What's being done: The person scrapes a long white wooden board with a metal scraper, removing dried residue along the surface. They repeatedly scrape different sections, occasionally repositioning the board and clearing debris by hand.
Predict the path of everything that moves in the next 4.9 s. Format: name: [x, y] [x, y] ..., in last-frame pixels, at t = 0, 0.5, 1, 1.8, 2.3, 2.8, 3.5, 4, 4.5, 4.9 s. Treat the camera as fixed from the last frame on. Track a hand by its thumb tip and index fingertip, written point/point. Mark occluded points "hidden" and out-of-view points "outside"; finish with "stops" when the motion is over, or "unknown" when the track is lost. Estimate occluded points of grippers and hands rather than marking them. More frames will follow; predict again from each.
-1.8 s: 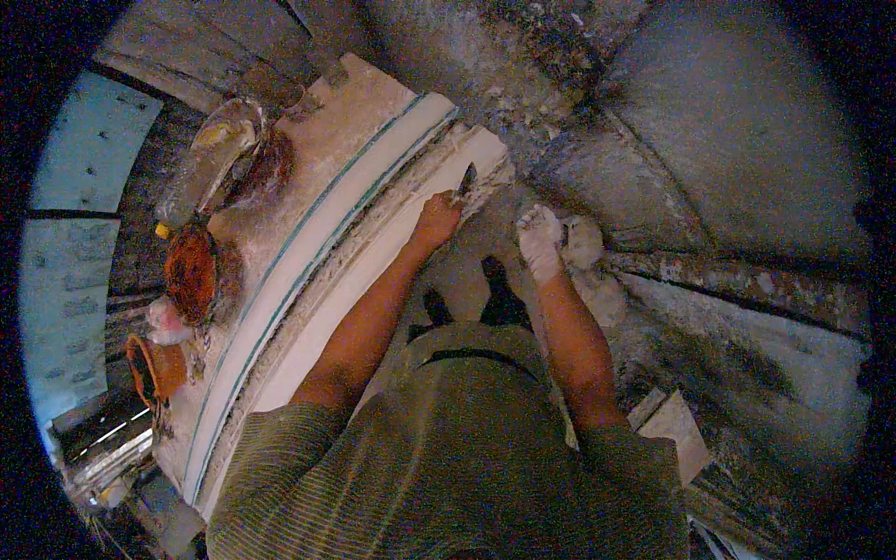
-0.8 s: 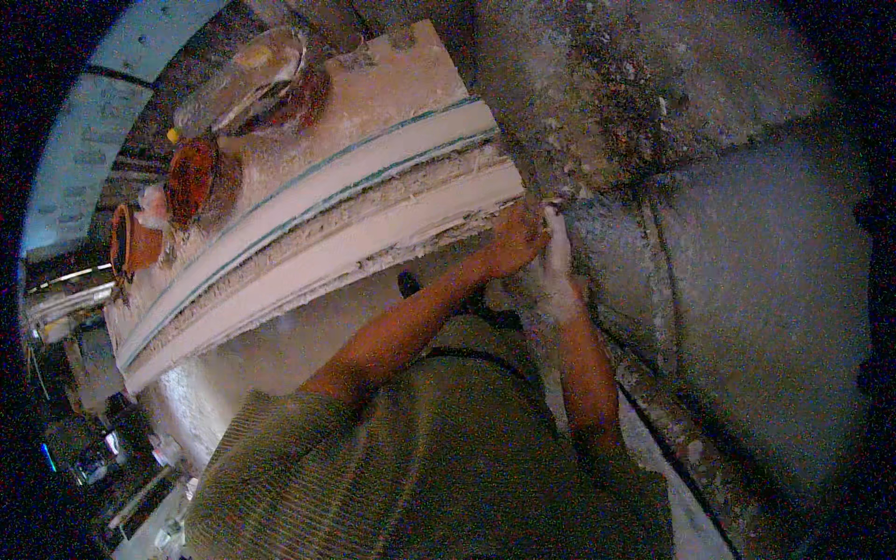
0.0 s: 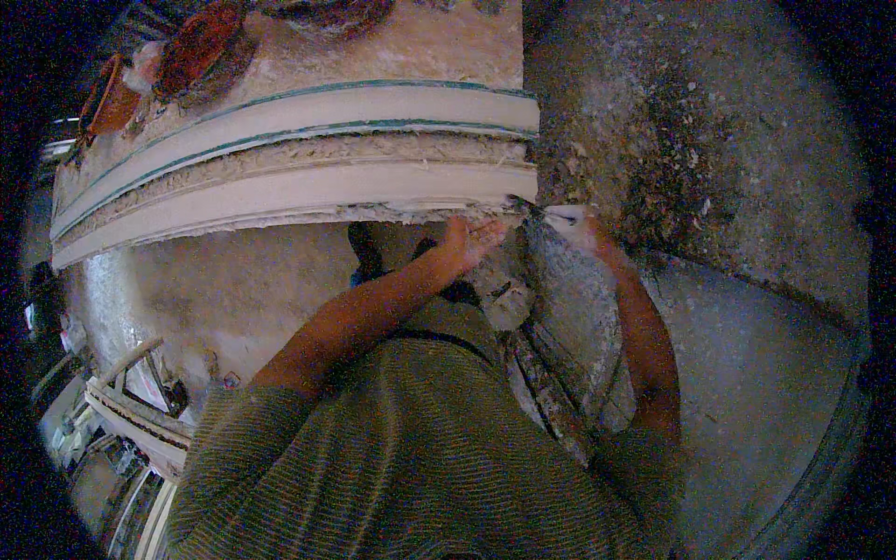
metal scraper: [529, 209] [535, 215] [537, 210] [481, 200] [438, 193] [444, 197] [472, 191] [531, 207] [458, 190] [475, 194]
left hand: [469, 211]/[495, 219] [460, 210]/[478, 219] [478, 213]/[479, 217] [457, 242]/[461, 244] [413, 230]/[411, 230] [382, 216]/[389, 209] [407, 208]/[416, 201] [507, 262]/[516, 259] [401, 239]/[414, 234] [373, 232]/[389, 224]
right hand: [551, 220]/[550, 213] [553, 224]/[555, 219] [558, 227]/[559, 218] [500, 214]/[505, 204] [480, 210]/[488, 197] [454, 206]/[464, 201] [484, 209]/[489, 203] [553, 243]/[552, 217] [509, 204]/[479, 195] [515, 208]/[484, 197]

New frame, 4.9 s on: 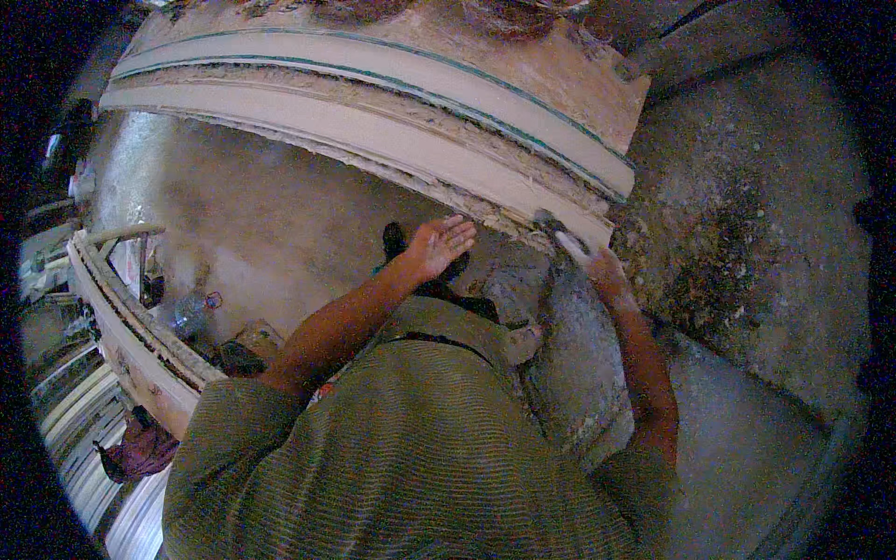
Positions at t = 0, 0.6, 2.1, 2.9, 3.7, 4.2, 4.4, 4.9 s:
metal scraper: [552, 225] [435, 182] [264, 124] [270, 119] [207, 112] [212, 81] [216, 72] [198, 86]
left hand: [444, 218]/[459, 218] [408, 189]/[419, 178] [280, 208]/[280, 202] [266, 325]/[269, 320] [232, 322]/[238, 318] [177, 250]/[186, 249] [172, 225]/[180, 225] [165, 205]/[173, 203]
right hand: [579, 253]/[559, 232] [457, 192]/[460, 181] [243, 121]/[253, 115] [248, 118]/[252, 108] [196, 112]/[204, 107] [188, 88]/[195, 76] [187, 81]/[189, 71] [180, 84]/[188, 85]

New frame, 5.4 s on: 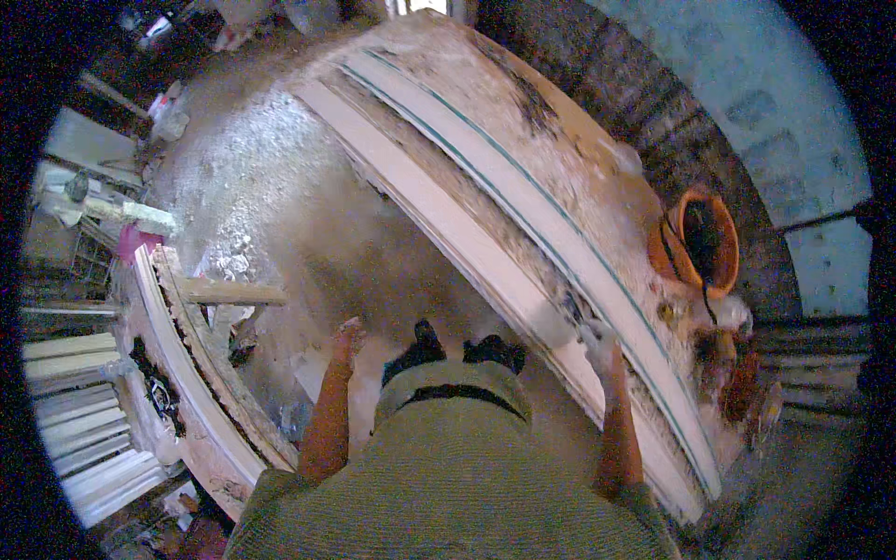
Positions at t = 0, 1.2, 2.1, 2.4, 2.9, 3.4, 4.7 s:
metal scraper: [575, 308] [409, 101] [400, 77] [482, 145] [471, 96] [472, 87] [472, 87]
long white molding board: [549, 231] [549, 231] [549, 231] [549, 231] [549, 231] [517, 248] [564, 307]
left hand: [354, 324]/[358, 319] [285, 161]/[292, 163] [352, 69]/[351, 67] [352, 78]/[348, 82] [340, 66]/[348, 75] [339, 63]/[347, 67] [424, 120]/[425, 126]
right hand: [581, 328]/[582, 324] [428, 99]/[430, 95] [394, 68]/[400, 62] [475, 124]/[470, 132] [460, 97]/[478, 83] [468, 150]/[476, 167] [588, 278]/[579, 271]

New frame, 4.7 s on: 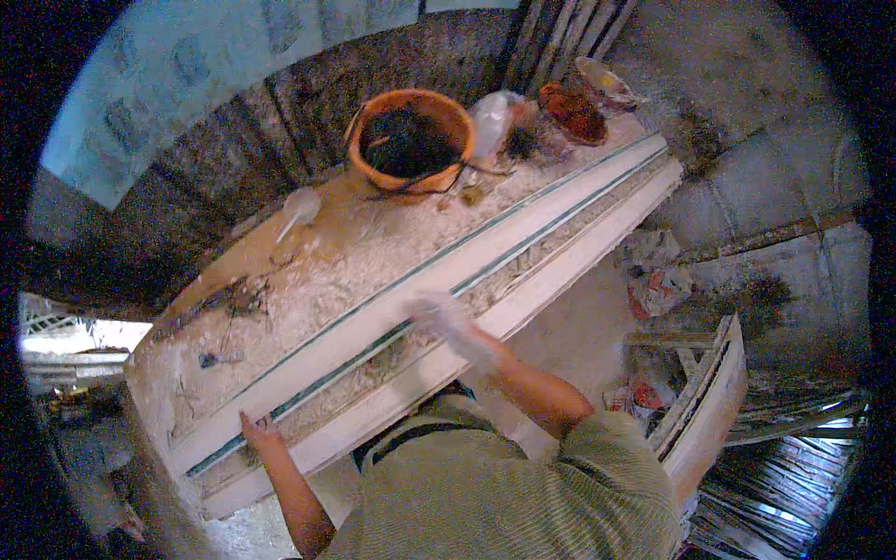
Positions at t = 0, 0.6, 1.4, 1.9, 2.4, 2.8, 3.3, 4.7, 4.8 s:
long white molding board: [437, 279] [446, 252] [345, 335] [329, 337] [384, 250] stops
long white molding board: [455, 353] [455, 353] [455, 353] [455, 353] [455, 353] [455, 353] [455, 353] [376, 406] [380, 399]
left hand: [241, 411]/[245, 406] [227, 390]/[230, 391] [243, 411]/[244, 419] [251, 379]/[244, 389] [242, 456]/[236, 456] [221, 507]/[218, 509] [227, 520]/[231, 520] [212, 521]/[205, 513] [216, 513]/[211, 504]
right hand: [421, 303]/[411, 306] [501, 211]/[501, 215] [538, 186]/[541, 184] [501, 165]/[505, 156] [270, 316]/[260, 300] [183, 407]/[170, 400] [161, 391]/[148, 386] [374, 419]/[384, 406] [372, 415]/[376, 405]

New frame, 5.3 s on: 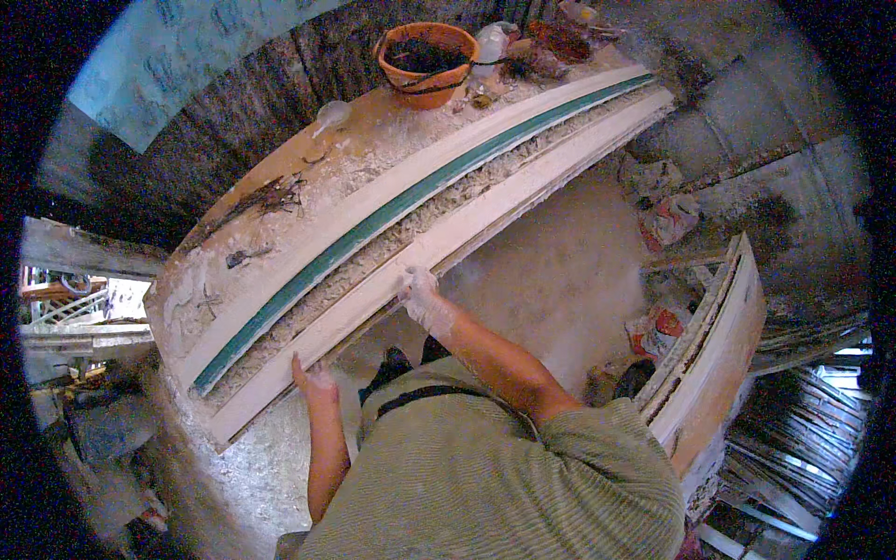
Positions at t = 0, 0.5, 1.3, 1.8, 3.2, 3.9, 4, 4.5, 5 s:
metal scraper: [239, 258] [239, 258] [239, 258] [239, 258] [239, 258] [239, 258] [241, 248] [221, 304] [201, 334]
long white molding board: [427, 252] [475, 231] [452, 244] [432, 251] [393, 268] [473, 263] stops
left hand: [292, 359]/[295, 350] [290, 358]/[289, 358] [304, 329]/[304, 334] [317, 304]/[307, 318] [319, 308]/[294, 334] [253, 315]/[224, 323] [258, 319]/[228, 324] [264, 323]/[236, 323] [273, 331]/[247, 326]
right hand: [407, 266]/[405, 268] [549, 174]/[550, 174] [556, 138]/[557, 141] [569, 142]/[561, 131] [554, 118]/[546, 110] [280, 233]/[272, 223] [282, 237]/[269, 230] [248, 292]/[238, 286] [224, 336]/[224, 334]

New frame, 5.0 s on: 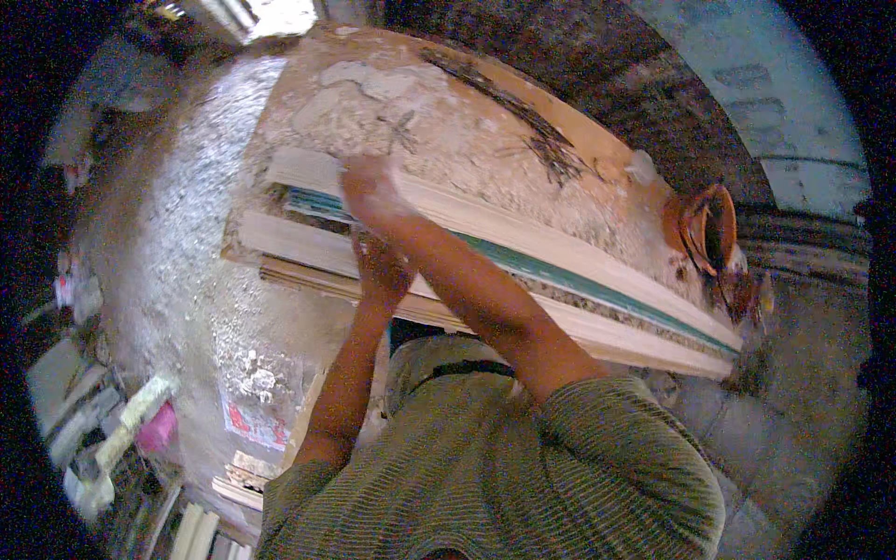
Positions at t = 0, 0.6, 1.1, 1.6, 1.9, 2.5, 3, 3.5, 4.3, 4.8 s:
metal scraper: [336, 158] [528, 224] [639, 267] [706, 301] [705, 309] [737, 337] [738, 341] [747, 348] [743, 354] hidden
left hand: [420, 250]/[398, 214] [402, 241]/[388, 202] [508, 256]/[494, 226] [641, 318]/[642, 292] [670, 331]/[672, 309] [685, 332]/[683, 317] [646, 317]/[649, 301] [677, 325]/[682, 312] [693, 339]/[692, 326] [697, 342]/[696, 329]
right hand: [353, 184]/[354, 182] [550, 256]/[553, 245] [644, 283]/[644, 276] [699, 303]/[701, 298] [698, 310]/[699, 305] [728, 334]/[729, 331] [727, 340]/[730, 336] [739, 346]/[736, 347] [737, 351]/[737, 350] [737, 354]/[736, 349]

